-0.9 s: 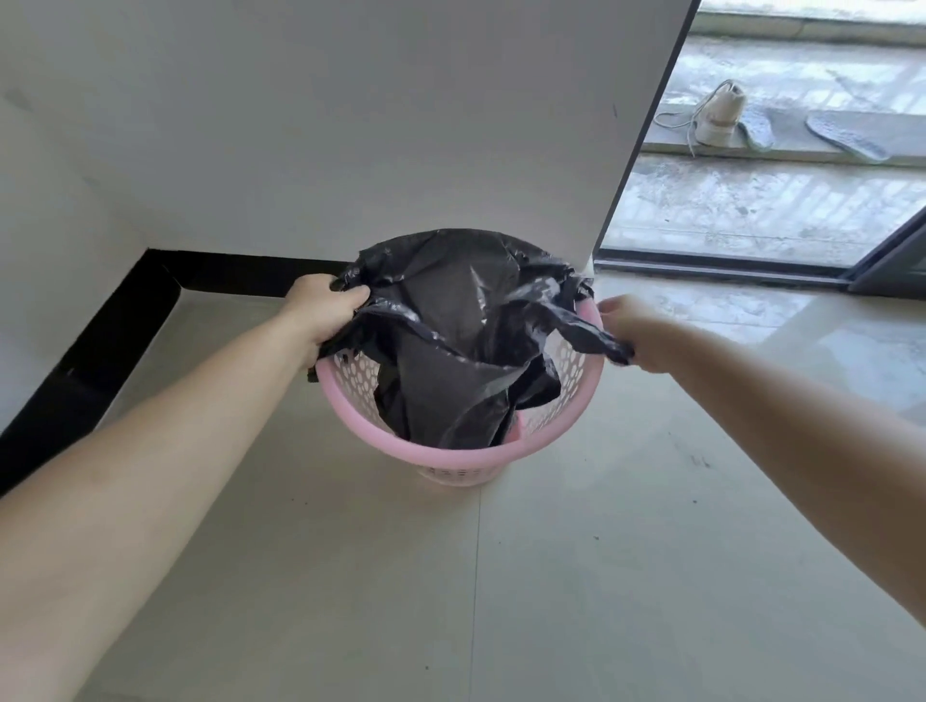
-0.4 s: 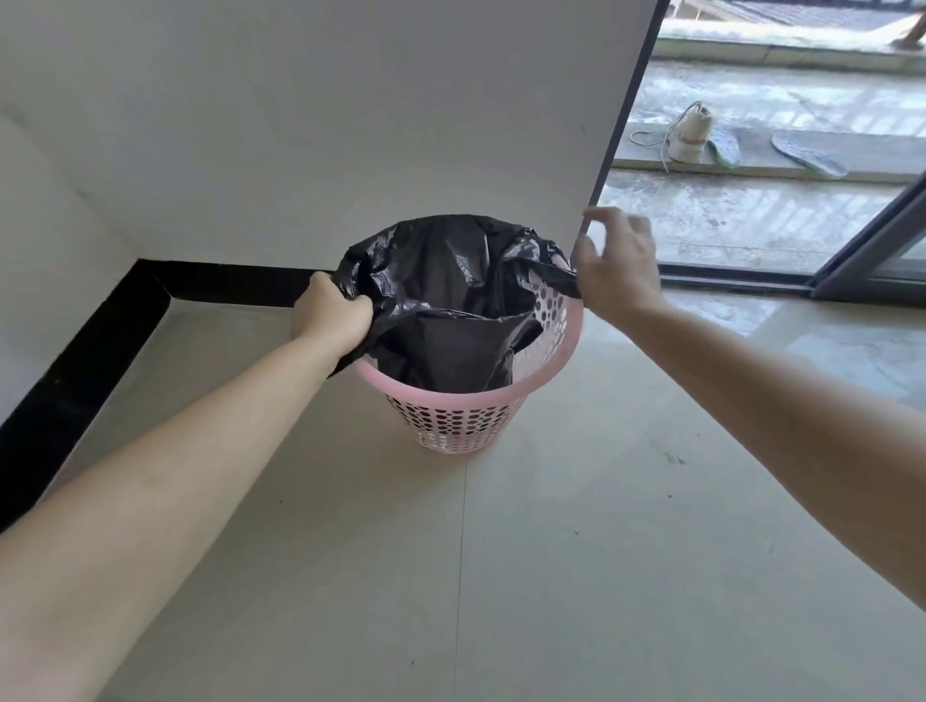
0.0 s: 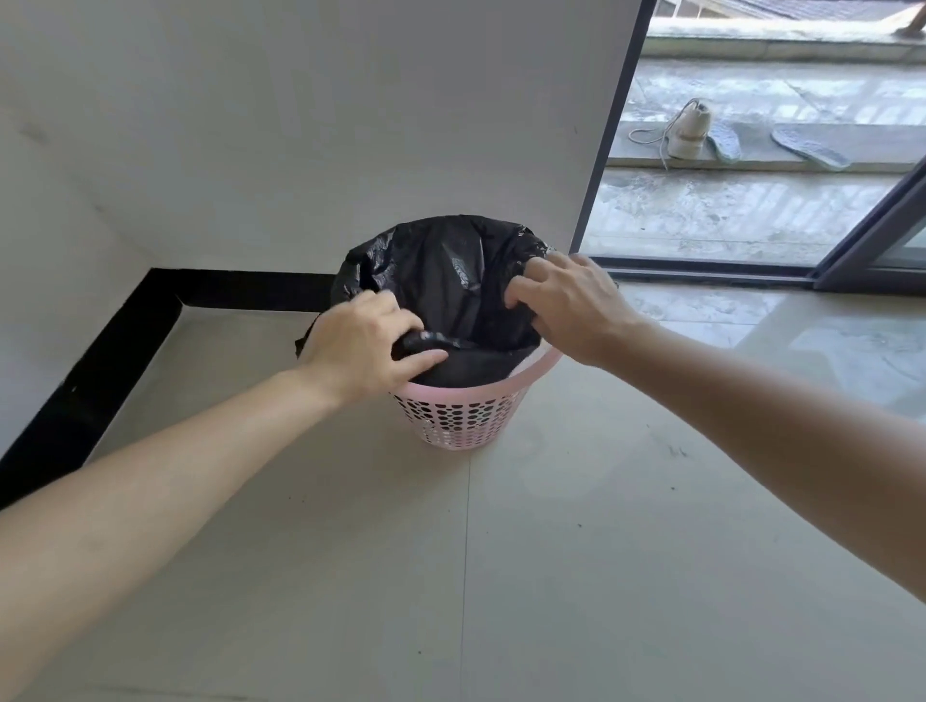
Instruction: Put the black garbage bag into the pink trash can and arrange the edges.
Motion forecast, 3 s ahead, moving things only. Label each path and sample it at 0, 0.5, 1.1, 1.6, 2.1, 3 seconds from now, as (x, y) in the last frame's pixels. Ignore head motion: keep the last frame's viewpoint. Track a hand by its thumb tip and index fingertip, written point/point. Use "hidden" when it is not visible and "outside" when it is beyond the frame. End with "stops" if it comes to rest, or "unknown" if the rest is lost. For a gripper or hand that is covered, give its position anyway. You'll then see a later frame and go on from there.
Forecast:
black garbage bag: (441, 297) (458, 308) (450, 301) (457, 294) (450, 287) (465, 312)
left hand: (437, 339)/(413, 335) (418, 378)/(411, 371) (411, 386)/(424, 401) (409, 332)/(372, 314) (362, 329)/(334, 273) (366, 325)/(346, 271)
right hand: (533, 299)/(511, 296) (581, 320)/(579, 323) (567, 342)/(574, 338) (602, 277)/(597, 280) (558, 294)/(547, 309) (473, 289)/(455, 272)

